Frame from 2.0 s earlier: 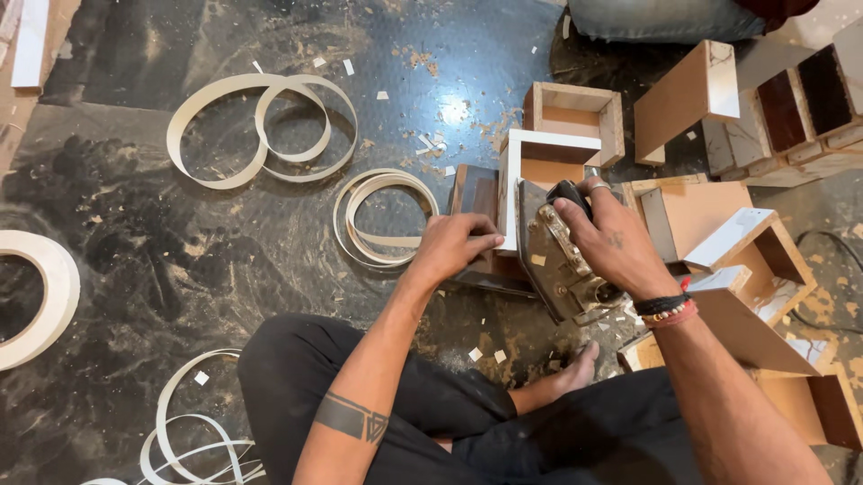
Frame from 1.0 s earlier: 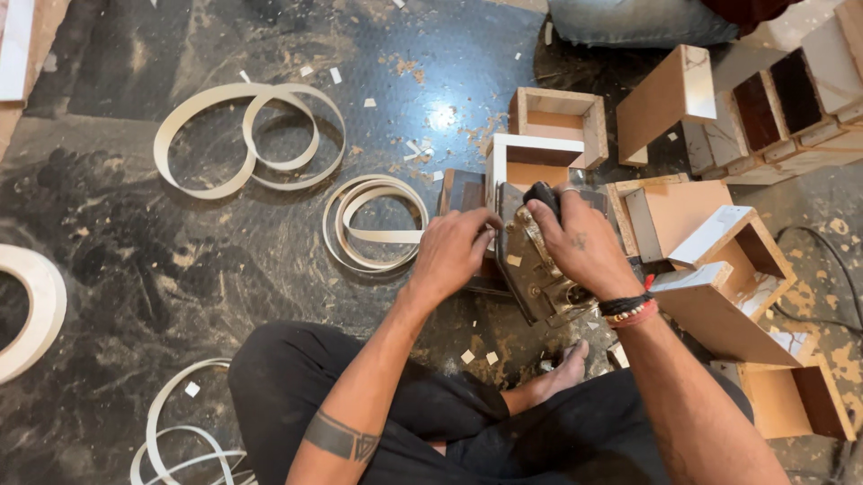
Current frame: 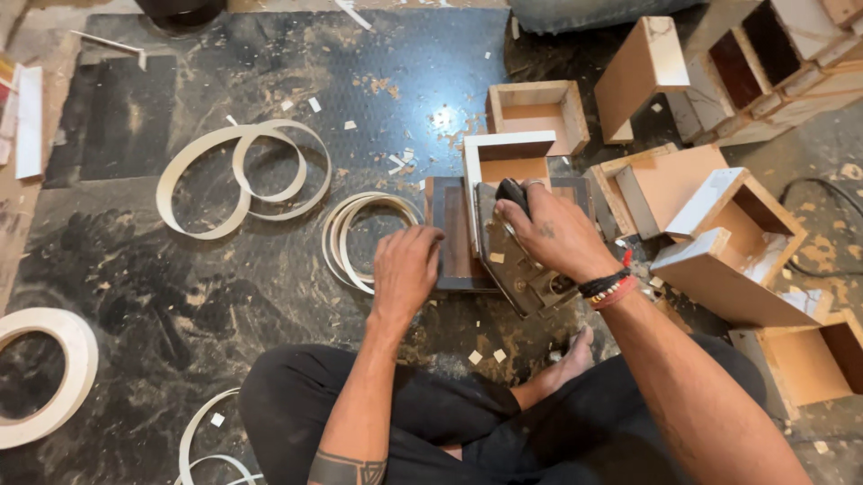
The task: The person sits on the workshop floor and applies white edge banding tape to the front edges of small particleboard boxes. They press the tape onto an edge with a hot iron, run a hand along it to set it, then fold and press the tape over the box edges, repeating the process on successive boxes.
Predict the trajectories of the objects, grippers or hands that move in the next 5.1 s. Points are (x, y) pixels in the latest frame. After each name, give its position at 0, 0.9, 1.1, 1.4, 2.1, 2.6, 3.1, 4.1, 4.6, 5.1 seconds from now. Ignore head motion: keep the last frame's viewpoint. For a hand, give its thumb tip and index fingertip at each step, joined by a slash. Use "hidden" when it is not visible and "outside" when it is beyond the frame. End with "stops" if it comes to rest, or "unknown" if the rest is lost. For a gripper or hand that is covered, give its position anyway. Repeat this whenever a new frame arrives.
metal clothes iron with black handle: (526, 249) (563, 255) (599, 251) (583, 250) (549, 250) (626, 257) (655, 299) (672, 290) stops
small box with white-banded edges: (510, 178) (510, 178) (510, 178) (510, 178) (502, 186) (524, 181) (555, 160) (522, 150) (517, 142) (521, 149)
left hand: (436, 245)/(439, 235) (440, 248)/(443, 239) (445, 249)/(447, 239) (445, 243)/(451, 234) (468, 245)/(471, 229) (495, 245)/(494, 225) (522, 229)/(528, 211) (492, 216)/(501, 205) (500, 165)/(499, 126) (506, 172)/(511, 153)
right hand: (504, 203)/(522, 200) (547, 202)/(571, 203) (593, 195)/(616, 201) (571, 192)/(594, 195) (534, 200)/(555, 199) (619, 220)/(635, 215) (652, 281)/(668, 292) (538, 222)/(537, 207) (502, 176)/(508, 175) (558, 147)/(548, 159)

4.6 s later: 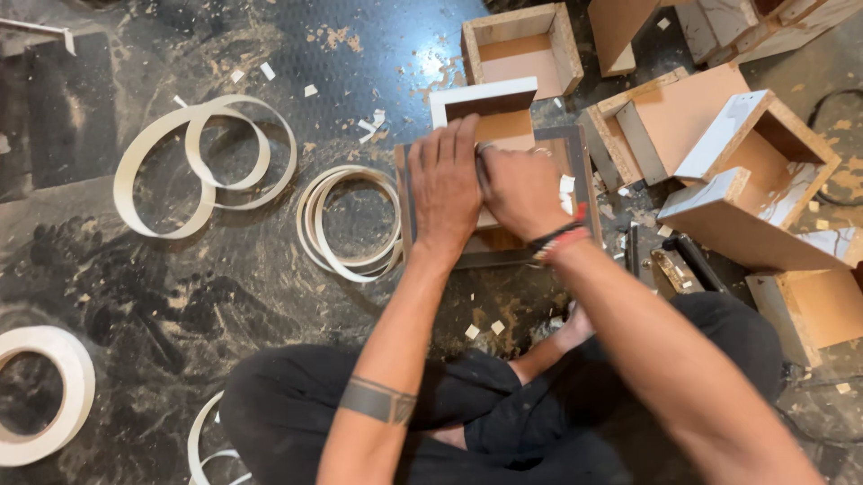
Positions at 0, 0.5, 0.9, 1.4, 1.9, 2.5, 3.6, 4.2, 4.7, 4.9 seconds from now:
small box with white-banded edges: (485, 141) (492, 151) (489, 150) (485, 148) (489, 158) (492, 165) (490, 166) (492, 164) (477, 141) (426, 78)
left hand: (472, 162)/(465, 119) (481, 166)/(484, 142) (547, 163)/(530, 135) (483, 176)/(474, 142) (478, 182)/(472, 153) (477, 192)/(473, 167) (484, 200)/(477, 192) (484, 200)/(480, 187) (479, 215)/(484, 187) (439, 155)/(433, 104)
right hand: (476, 172)/(485, 168) (538, 131)/(529, 142) (559, 123)/(554, 126) (482, 152)/(492, 147) (540, 157)/(522, 156) (577, 186)/(576, 181) (544, 220)/(561, 217) (601, 201)/(597, 212) (601, 205)/(585, 206) (619, 189)/(590, 190)

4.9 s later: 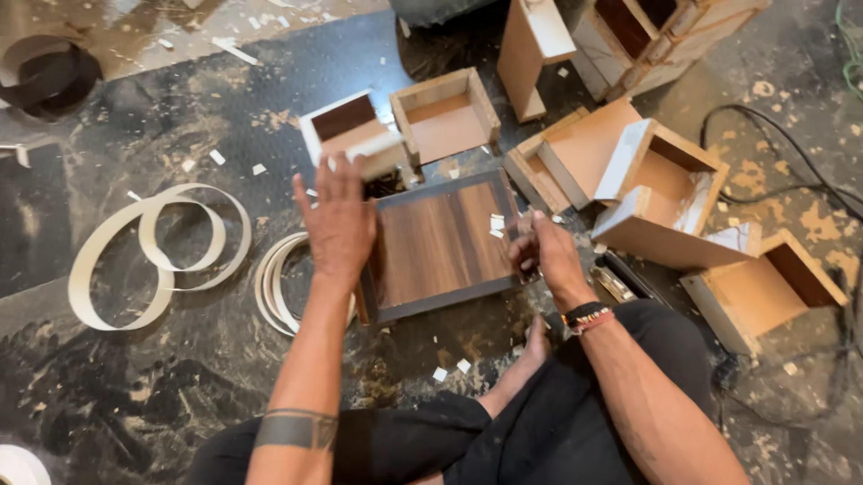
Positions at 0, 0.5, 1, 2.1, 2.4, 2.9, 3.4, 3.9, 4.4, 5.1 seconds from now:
small box with white-banded edges: (353, 141) (324, 121) stops
small particleboard box with marble-patterned sides: (663, 233) (653, 234) (543, 224) (435, 231) (426, 226) (423, 226) (424, 226) (423, 224) (426, 225) (432, 225)
left hand: (371, 208)/(355, 164) (337, 333)/(346, 307) (342, 334)/(345, 324) (333, 269)/(322, 247) (388, 286)/(377, 248) (400, 294)/(390, 274) (423, 293)/(423, 268) (407, 283)/(401, 261) (427, 280)/(423, 252) (457, 271)/(466, 253)
right hand: (536, 214)/(514, 219) (616, 217)/(665, 195) (579, 296)/(581, 264) (470, 272)/(461, 252) (459, 272)/(450, 237) (465, 265)/(497, 213) (449, 281)/(438, 263) (482, 260)/(476, 242) (492, 256)/(486, 237) (503, 251)/(503, 222)

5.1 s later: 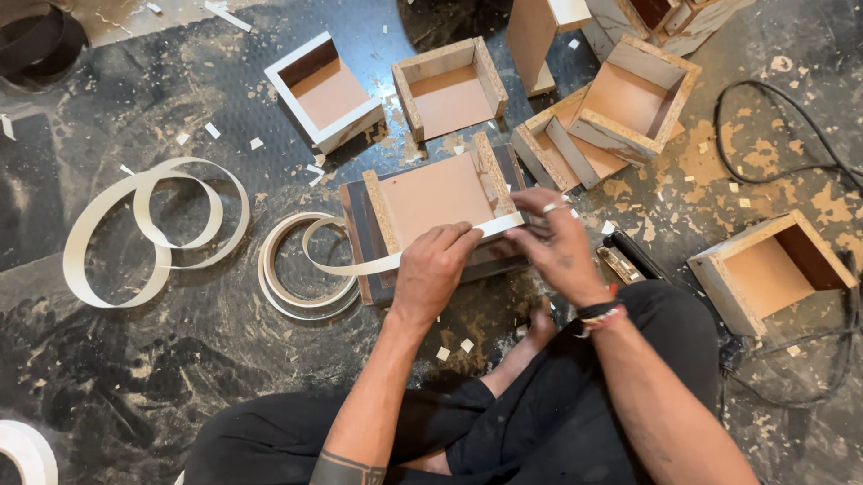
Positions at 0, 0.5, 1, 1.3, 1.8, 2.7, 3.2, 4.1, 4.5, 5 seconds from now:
metal clothes iron with black handle: (623, 261) (615, 264) (569, 200) (515, 226) (460, 248) (397, 268) (398, 267) (399, 265) (409, 261) (472, 243)
small particleboard box with marble-patterned sides: (440, 202) (442, 204) (438, 201) (431, 205) (419, 203) (426, 203) stops
left hand: (466, 249)/(475, 231) (469, 251)/(476, 235) (470, 247)/(474, 235) (467, 246)/(461, 236) (397, 272)/(398, 262) (380, 259)/(377, 262) (373, 261)/(373, 245) (426, 363)/(400, 348) (413, 340)/(388, 334) (409, 331)/(390, 324)
right hand: (513, 229)/(514, 199) (619, 239)/(630, 246) (587, 153)/(600, 145) (501, 165)/(527, 151) (435, 188)/(466, 184) (383, 202)/(416, 187) (380, 202)/(413, 188) (375, 209)/(408, 215) (378, 206)/(409, 205) (448, 183)/(482, 181)

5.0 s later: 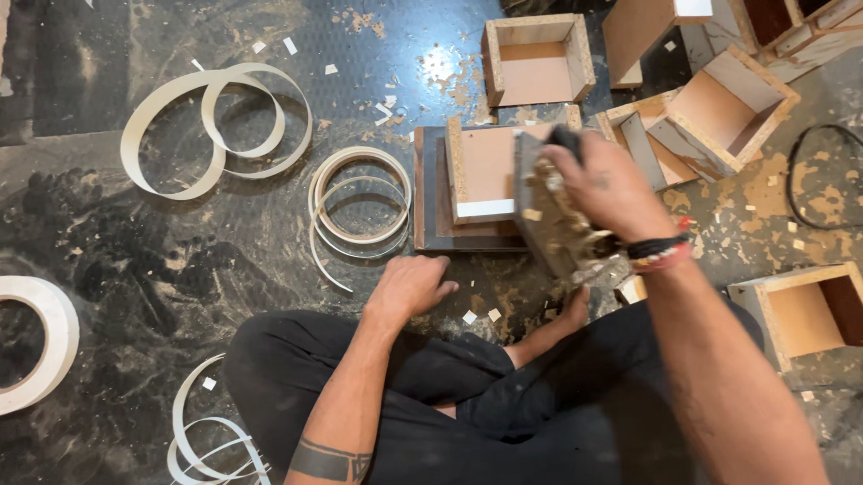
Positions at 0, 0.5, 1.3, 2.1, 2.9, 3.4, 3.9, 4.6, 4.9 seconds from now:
metal clothes iron with black handle: (562, 209) (555, 212) (613, 208) (658, 265) (683, 255) stops
left hand: (454, 287)/(435, 276) (467, 289)/(455, 276) (468, 270)/(459, 268) (556, 207)/(560, 193) (495, 154)/(492, 121) (504, 156)/(502, 123) (552, 217)/(537, 155) (499, 220)/(498, 177) (504, 223)/(502, 184)
right hand: (546, 147)/(573, 155) (538, 151)/(554, 154) (600, 145)/(615, 143) (649, 256)/(663, 265) (495, 148)/(503, 148) (582, 136)/(587, 102) (577, 146)/(590, 105) (491, 195)/(498, 138) (596, 151)/(603, 116)

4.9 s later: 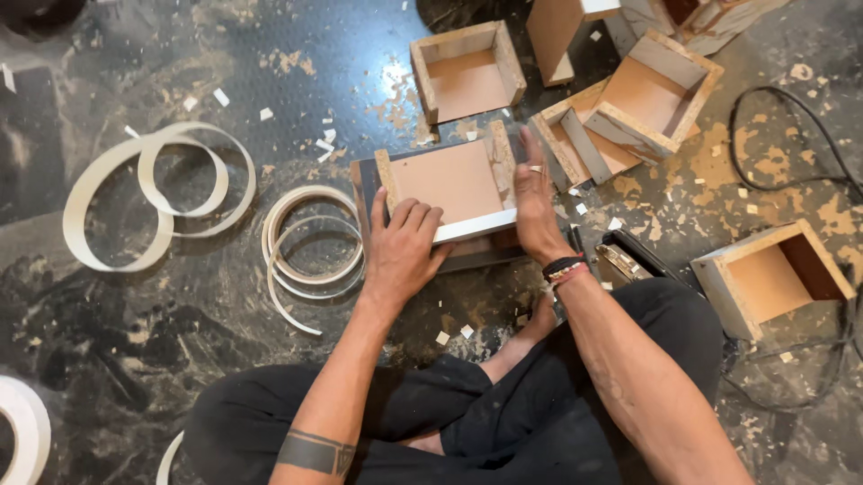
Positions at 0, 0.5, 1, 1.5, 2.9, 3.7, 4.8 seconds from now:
right hand: (519, 167)/(524, 128) (538, 211)/(534, 210) (534, 208)/(533, 210) (525, 211)/(535, 202) (533, 210)/(540, 214) (526, 222)/(533, 220) (536, 204)/(532, 204)

